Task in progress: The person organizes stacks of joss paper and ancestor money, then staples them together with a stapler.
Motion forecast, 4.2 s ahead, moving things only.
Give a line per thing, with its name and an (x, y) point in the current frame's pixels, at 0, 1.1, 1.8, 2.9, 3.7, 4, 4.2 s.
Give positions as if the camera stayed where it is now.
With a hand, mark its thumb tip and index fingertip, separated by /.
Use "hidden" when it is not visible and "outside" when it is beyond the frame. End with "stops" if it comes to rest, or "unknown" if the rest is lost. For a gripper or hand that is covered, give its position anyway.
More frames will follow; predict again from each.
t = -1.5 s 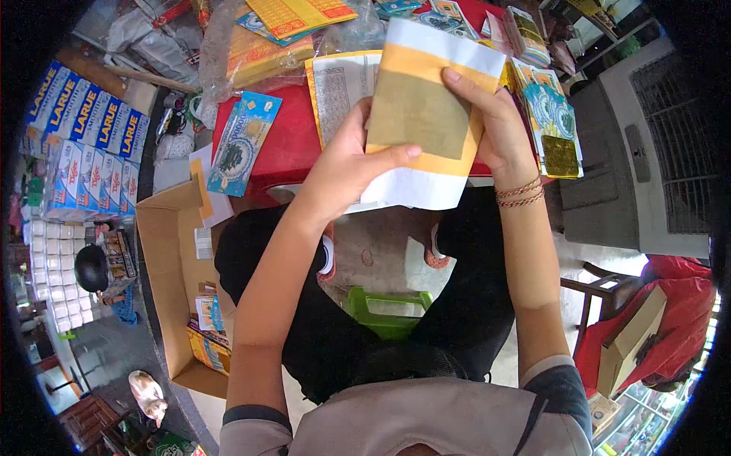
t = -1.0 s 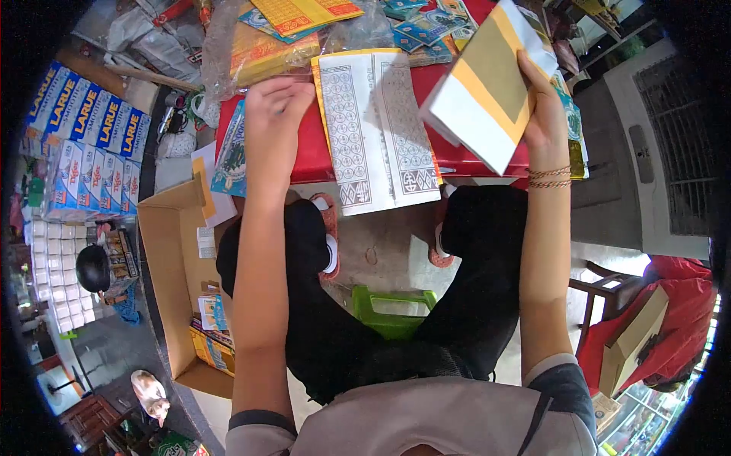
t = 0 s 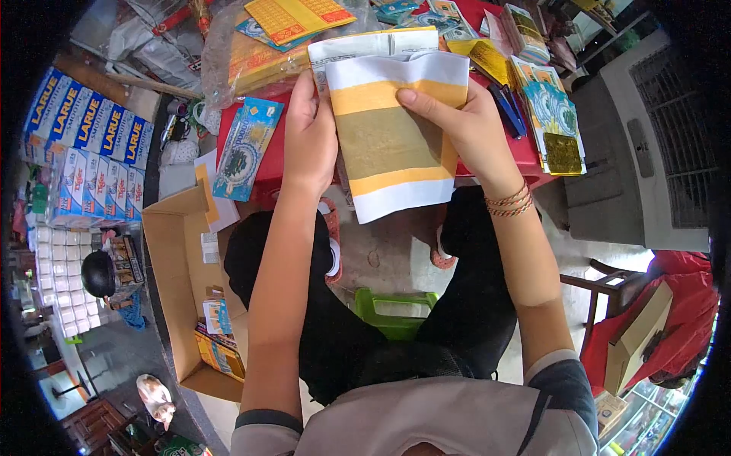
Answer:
white and orange joss paper with gold square: (394, 139) (392, 130) (393, 127) (388, 134) (410, 201) (432, 163) (437, 158)
white and yellow printed joss sheets: (371, 48) (376, 45) (391, 43) (408, 212) (378, 224) (368, 228) (381, 231)
left hand: (334, 78)/(342, 62) (331, 77)/(351, 67) (338, 76)/(347, 70) (329, 77)/(336, 84) (400, 119)/(385, 137) (404, 142)/(407, 134) (380, 163)/(391, 151)
right hand: (404, 96)/(403, 84) (414, 80)/(430, 59) (439, 61)/(443, 51) (446, 64)/(440, 59) (433, 134)/(432, 145) (468, 104)/(462, 115) (490, 95)/(478, 102)

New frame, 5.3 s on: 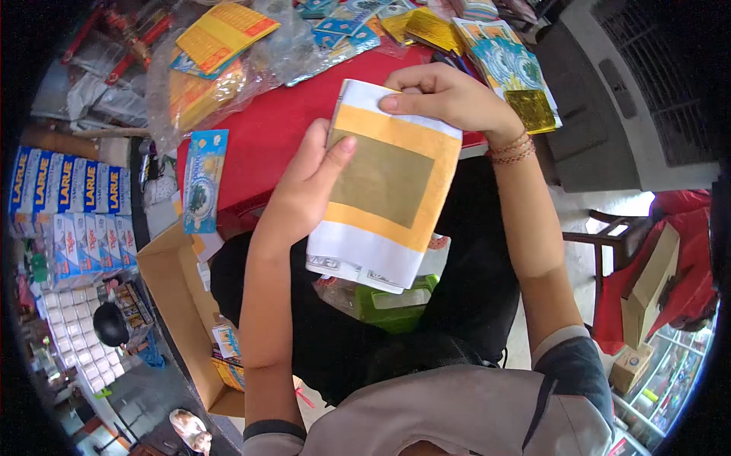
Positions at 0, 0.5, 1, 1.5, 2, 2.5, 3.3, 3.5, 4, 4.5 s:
white and orange joss paper with gold square: (382, 182) (335, 147) (333, 127) (333, 125) (333, 121) (333, 122) (328, 138) (298, 129) (263, 104) (338, 125)
white and yellow printed joss sheets: (354, 274) (338, 247) (351, 221) (347, 217) (357, 221) (360, 216) (365, 206) (366, 204) (348, 147) (421, 120)
left hand: (353, 140)/(355, 133) (287, 112)/(300, 117) (281, 108)/(291, 117) (279, 106)/(290, 115) (277, 109)/(287, 110) (264, 114)/(284, 111) (247, 108)/(267, 100) (215, 113)/(232, 103) (176, 131)/(185, 117) (278, 165)/(279, 179)
right hand: (385, 104)/(379, 115) (379, 104)/(373, 98) (367, 63)/(369, 79) (371, 56)/(372, 60) (370, 53)/(371, 52) (369, 50)/(369, 51) (342, 68)/(344, 65) (326, 94)/(331, 87) (345, 87)/(338, 84) (388, 68)/(387, 65)

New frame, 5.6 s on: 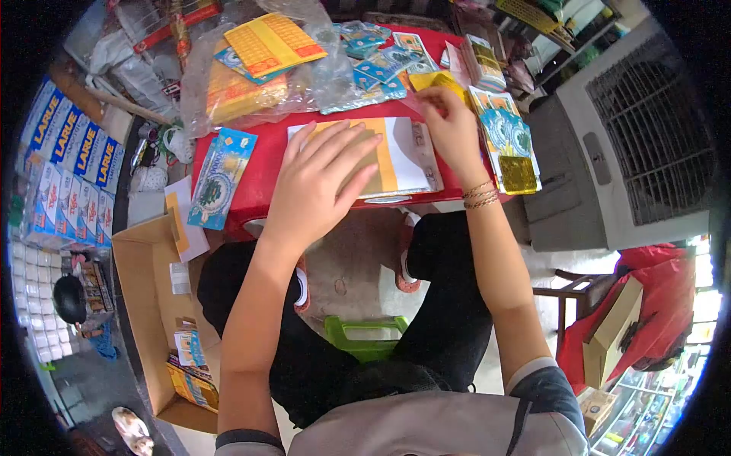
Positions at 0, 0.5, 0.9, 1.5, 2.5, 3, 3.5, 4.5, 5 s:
white and orange joss paper with gold square: (360, 157) (354, 187) stops
imitation hundred-dollar bills: hidden hidden (422, 30) (335, 138) (349, 119) (493, 70) (421, 110) (345, 145) (350, 152)
imitation hundred-dollar bills: hidden hidden hidden hidden (280, 127) (389, 68) (430, 62) stops
left hand: (370, 171)/(374, 142) (319, 148)/(317, 136) (317, 140)/(314, 136) (324, 117)/(351, 111) (323, 114)/(307, 100) (403, 40)/(403, 42) (379, 34)/(374, 44) (287, 155)/(285, 141) (276, 154)/(276, 148)
right hand: (425, 104)/(422, 97) (422, 69)/(435, 62) (424, 52)/(436, 52) (357, 156)/(367, 142) (368, 133)/(369, 130) (496, 87)/(494, 83) (441, 123)/(434, 114) (380, 131)/(380, 115) (382, 130)/(384, 113)

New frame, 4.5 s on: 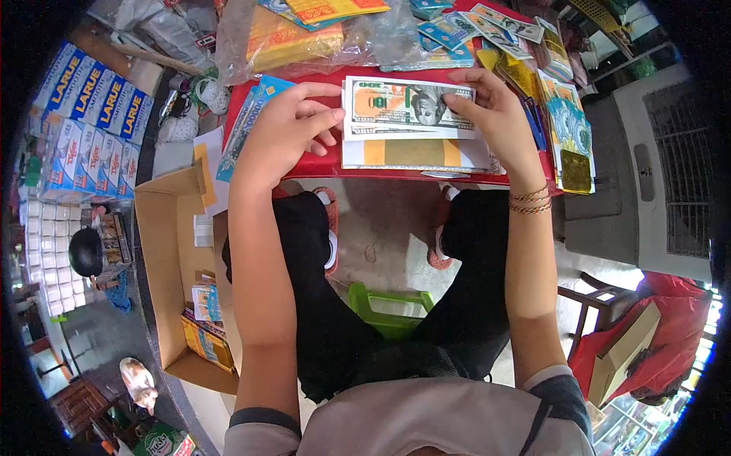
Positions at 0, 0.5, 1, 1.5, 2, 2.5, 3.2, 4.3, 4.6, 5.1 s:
imitation hundred-dollar bills: (409, 108) (411, 117) (408, 117) (409, 119) (407, 119) (407, 119) (406, 121) (408, 121) (412, 125) (412, 125)
left hand: (343, 110)/(340, 95) (328, 109)/(328, 101) (344, 136)/(328, 106) (344, 138)/(326, 104) (347, 135)/(332, 107) (346, 134)/(333, 107) (342, 101)/(329, 105) (339, 102)/(324, 101) (340, 79)/(331, 73) (344, 74)/(338, 65)
right hand: (450, 99)/(450, 82) (452, 98)/(454, 80) (446, 95)/(452, 83) (444, 98)/(454, 92) (440, 94)/(448, 90) (439, 94)/(447, 91) (446, 98)/(454, 89) (455, 107)/(467, 94) (499, 93)/(502, 88) (522, 121)/(540, 103)

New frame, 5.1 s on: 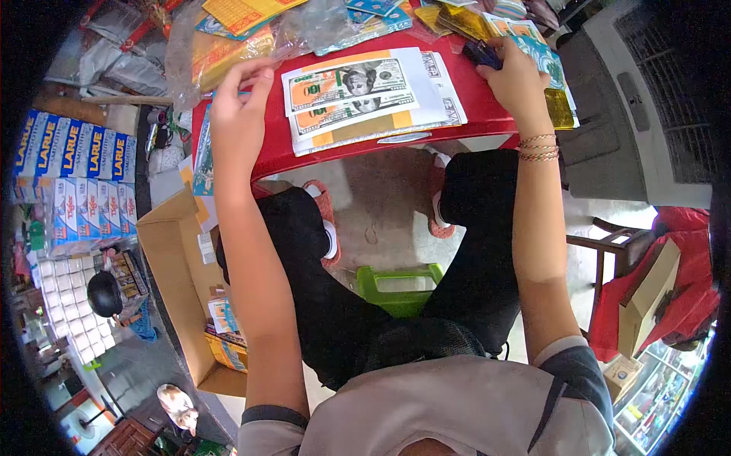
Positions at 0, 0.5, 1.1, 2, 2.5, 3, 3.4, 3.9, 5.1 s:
white and orange joss paper with gold square: (363, 125) (363, 125) (363, 125) (356, 94) (359, 100) stops
blue and black stapler: (483, 55) (335, 74) (199, 111) (250, 119) (264, 112) (271, 108) (271, 115) (271, 118) (260, 127)
left hand: (271, 70)/(268, 64) (335, 91)/(329, 65) (191, 106)/(208, 106) (262, 130)/(243, 118) (281, 122)/(260, 110) (283, 120)/(265, 105) (277, 125)/(264, 104) (251, 98)/(242, 84) (341, 51)/(305, 5)
right hand: (479, 67)/(493, 44) (332, 86)/(348, 25) (328, 159)/(294, 99) (331, 119)/(325, 86) (328, 130)/(307, 100) (327, 144)/(306, 111) (329, 143)/(309, 111) (334, 143)/(315, 111) (412, 70)/(431, 52)

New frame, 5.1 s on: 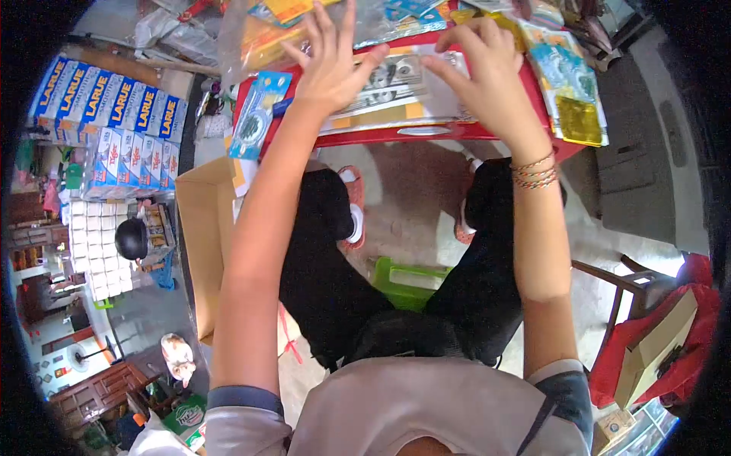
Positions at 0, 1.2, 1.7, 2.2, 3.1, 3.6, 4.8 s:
white and orange joss paper with gold square: (386, 107) (390, 89) (389, 84) hidden hidden (302, 49) (378, 115)
white and yellow printed joss sheets: (445, 117) (461, 72) (446, 62) (429, 32) (383, 46) hidden (374, 180)
imitation hundred-dollar bills: (383, 83) (381, 77) (385, 81) hidden hidden (294, 30) (379, 95)
blue and black stapler: (292, 105) (271, 66) (257, 64) (340, 69) (304, 69) hidden (499, 60)
left hand: (372, 45)/(340, 2) (258, 57)/(258, 44) (243, 54)/(242, 45) (332, 76)/(342, 52) (301, 33)/(276, 15) (265, 44)/(282, 38) (354, 76)/(328, 63)
right hand: (426, 65)/(446, 49) (387, 125)/(369, 79) (399, 106)/(375, 78) (493, 34)/(463, 12) (422, 43)/(412, 20) (329, 86)/(312, 58) (513, 68)/(509, 48)

